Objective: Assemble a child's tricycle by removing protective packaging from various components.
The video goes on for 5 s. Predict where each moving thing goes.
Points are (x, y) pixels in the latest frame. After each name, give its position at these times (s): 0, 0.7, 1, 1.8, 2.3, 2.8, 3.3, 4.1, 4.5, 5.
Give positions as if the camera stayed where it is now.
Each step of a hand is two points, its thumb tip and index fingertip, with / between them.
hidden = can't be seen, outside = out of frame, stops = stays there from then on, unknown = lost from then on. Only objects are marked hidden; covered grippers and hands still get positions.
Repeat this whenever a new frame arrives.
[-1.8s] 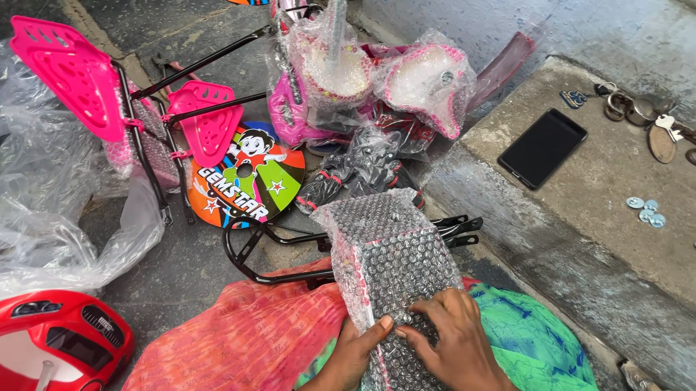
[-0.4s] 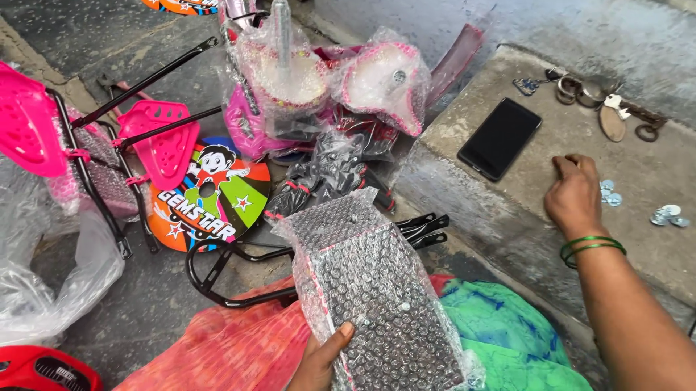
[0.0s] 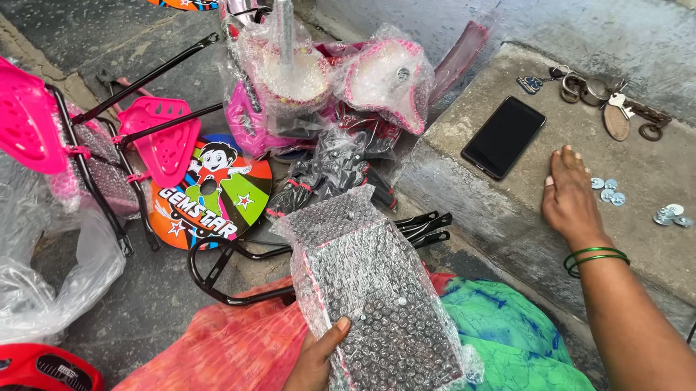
bubble-wrapped padded seat with pink pattern: (372, 295) (367, 301) (362, 301) (360, 298) stops
small silver nut: (401, 302) (396, 316) (396, 315) (395, 312) (391, 311) hidden hidden hidden hidden hidden
left hand: (344, 320)/(343, 298) (334, 318)/(291, 299) (400, 319)/(396, 303) (389, 317)/(387, 312) (383, 320)/(382, 313) (379, 342)/(372, 307) (404, 364)/(379, 309) (398, 365)/(377, 310) stops
right hand: (551, 180)/(556, 151) (401, 320)/(412, 277) (405, 323)/(416, 276) (402, 314)/(404, 306) (407, 305)/(412, 295) (393, 317)/(395, 304) (396, 317)/(401, 302) (394, 315)/(394, 300) (386, 319)/(390, 301) (394, 319)/(396, 302)

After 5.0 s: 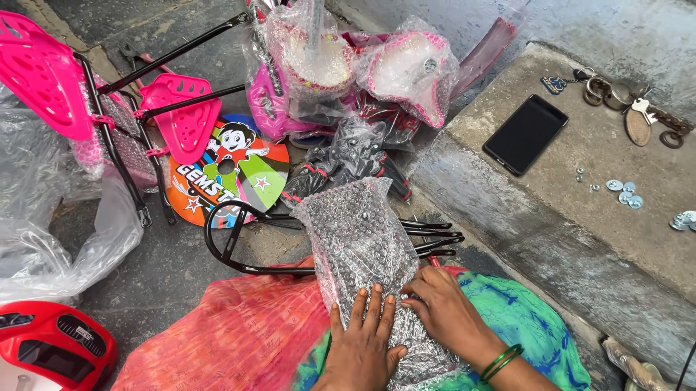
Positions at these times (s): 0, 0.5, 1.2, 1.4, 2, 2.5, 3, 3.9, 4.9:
bubble-wrapped padded seat with pink pattern: (370, 282) (369, 282) (375, 279) (379, 281) (374, 283) (374, 278) (376, 255) (477, 142) (329, 243)
black metal tube carrier frame: (296, 240) (296, 240) (296, 240) (296, 240) (296, 240) (296, 240) (296, 240) (333, 243) (337, 307)
small silver nut: hidden hidden (470, 244) (593, 210) (601, 217) stops
left hand: (405, 352)/(388, 297) (404, 352)/(388, 298) (400, 356)/(384, 299) (401, 356)/(387, 291) (312, 216)/(292, 228) (325, 220)/(310, 219) (323, 206)/(310, 191) (216, 212)/(224, 226) (247, 299)/(266, 296)
right hand: (406, 306)/(409, 290) (412, 306)/(395, 293) (469, 248)/(469, 234) (589, 214)/(597, 206) (490, 228)/(499, 206) (369, 224)/(387, 204) (395, 201)/(387, 195) (462, 184)/(515, 154) (325, 293)/(320, 255)

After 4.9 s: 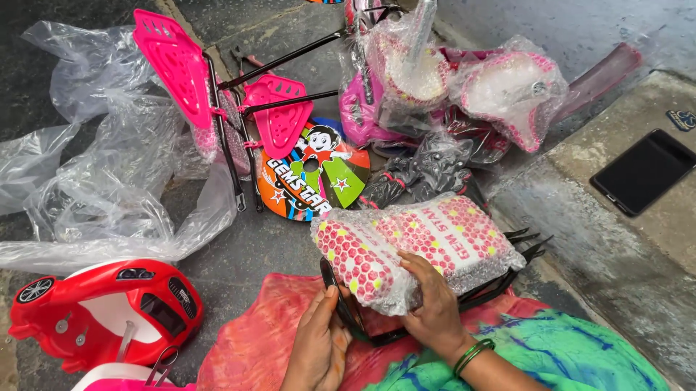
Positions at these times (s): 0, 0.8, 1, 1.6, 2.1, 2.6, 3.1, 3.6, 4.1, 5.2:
bubble-wrapped padded seat with pink pattern: (413, 250) (511, 243) (526, 246) (534, 245) (531, 241) (529, 247) (513, 252) (440, 282) (409, 303) (416, 301)
black metal tube carrier frame: (408, 315) (506, 295) (504, 296) (521, 288) (523, 275) (522, 278) (516, 277) (447, 301) (419, 315) (430, 311)
left hand: (329, 290)/(346, 291) (522, 295)/(426, 202) (518, 278)/(415, 187) (481, 246)/(425, 206) (480, 247)/(427, 205) (488, 275)/(478, 237) (462, 290)/(461, 246) (348, 301)/(389, 262) (363, 308)/(378, 258) unknown
right hand: (401, 299)/(405, 260) (541, 283)/(565, 247) (553, 287)/(570, 258) (619, 285)/(602, 224) (614, 299)/(592, 222) (615, 294)/(588, 220) (609, 272)/(564, 210) (497, 260)/(444, 224) (421, 276)/(386, 259) outside

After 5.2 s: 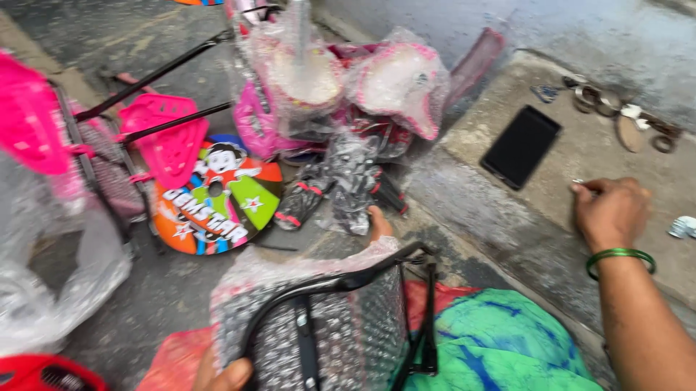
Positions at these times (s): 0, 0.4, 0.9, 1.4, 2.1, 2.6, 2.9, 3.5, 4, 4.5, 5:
bubble-wrapped padded seat with pink pattern: (315, 335) (319, 333) (318, 336) (323, 337) (304, 347) (298, 343) (297, 348) (297, 355) (304, 347) (306, 344) (295, 349)
black metal tube carrier frame: (330, 339) (335, 335) (342, 345) (340, 343) (329, 353) (323, 350) (324, 358) (323, 363) (328, 356) (330, 353) (320, 358)
small silver nut: (577, 182) (466, 266) (309, 337) hidden hidden hidden hidden (302, 372) (299, 371) (295, 369) (291, 368)
right hand: (574, 186)/(584, 190) (479, 269)/(477, 261) (343, 345)/(317, 327) (348, 349)/(321, 328) outside/(300, 362) (321, 380)/(308, 361) outside/(297, 357) outside/(322, 355) (320, 390)/(312, 354) (323, 365)/(314, 354) (303, 386)/(312, 355)

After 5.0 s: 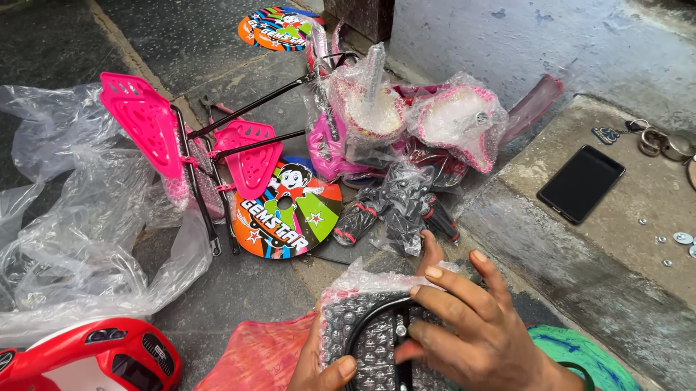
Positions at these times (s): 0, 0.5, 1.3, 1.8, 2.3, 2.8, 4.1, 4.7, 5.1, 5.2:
bubble-wrapped padded seat with pink pattern: (383, 331) (388, 331) (389, 334) (382, 330) (376, 328) (391, 334) (395, 345) stops
black metal tube carrier frame: (405, 342) (407, 342) (408, 345) (397, 338) (389, 332) (405, 333) (411, 347) (409, 341) stops
small silver nut: (400, 330) hidden hidden hidden (369, 326) (396, 307) (408, 319) stops
small silver nut: (643, 222) (643, 222) (643, 222) (643, 222) hidden hidden outside (405, 384) (406, 379) (406, 378)
right hand: (400, 355)/(410, 328) (404, 349)/(402, 325) (406, 340)/(416, 330) (395, 355)/(405, 324) (636, 220)/(633, 215) (504, 335)/(516, 298) outside/(406, 372) outside/(418, 373) outside/(402, 377) outside/(409, 371)

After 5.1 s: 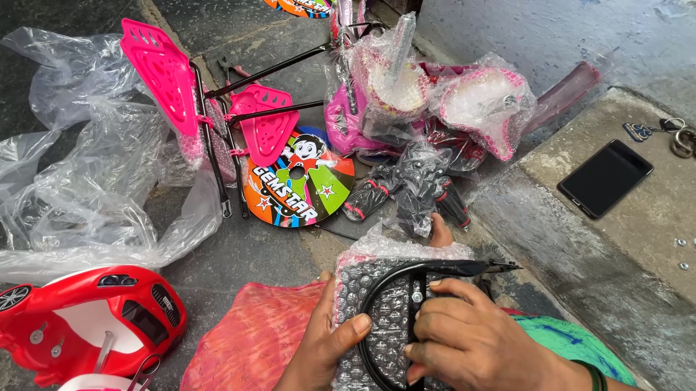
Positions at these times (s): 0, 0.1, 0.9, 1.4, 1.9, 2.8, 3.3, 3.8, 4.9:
black metal tube carrier frame: (416, 320) (415, 321) (411, 319) (415, 321) (417, 325) (418, 330) (417, 333) (416, 336) (424, 332)
small silver nut: (418, 296) (416, 296) (410, 293) (415, 299) (417, 299) (419, 305) (419, 310) (420, 314) (426, 307)
left hand: (359, 321)/(355, 268) (360, 319)/(357, 266) (355, 317)/(356, 265) (356, 318)/(353, 268) (359, 318)/(357, 268) (357, 323)/(344, 278) (359, 323)/(346, 276) (358, 326)/(347, 276) (368, 322)/(368, 267)
right hand: (417, 379)/(408, 354) (413, 384)/(417, 349) (411, 381)/(422, 355) (409, 375)/(409, 349) (416, 351)/(415, 324) (417, 320)/(413, 306) (423, 318)/(416, 302) (428, 322)/(420, 305) (431, 340)/(424, 322)

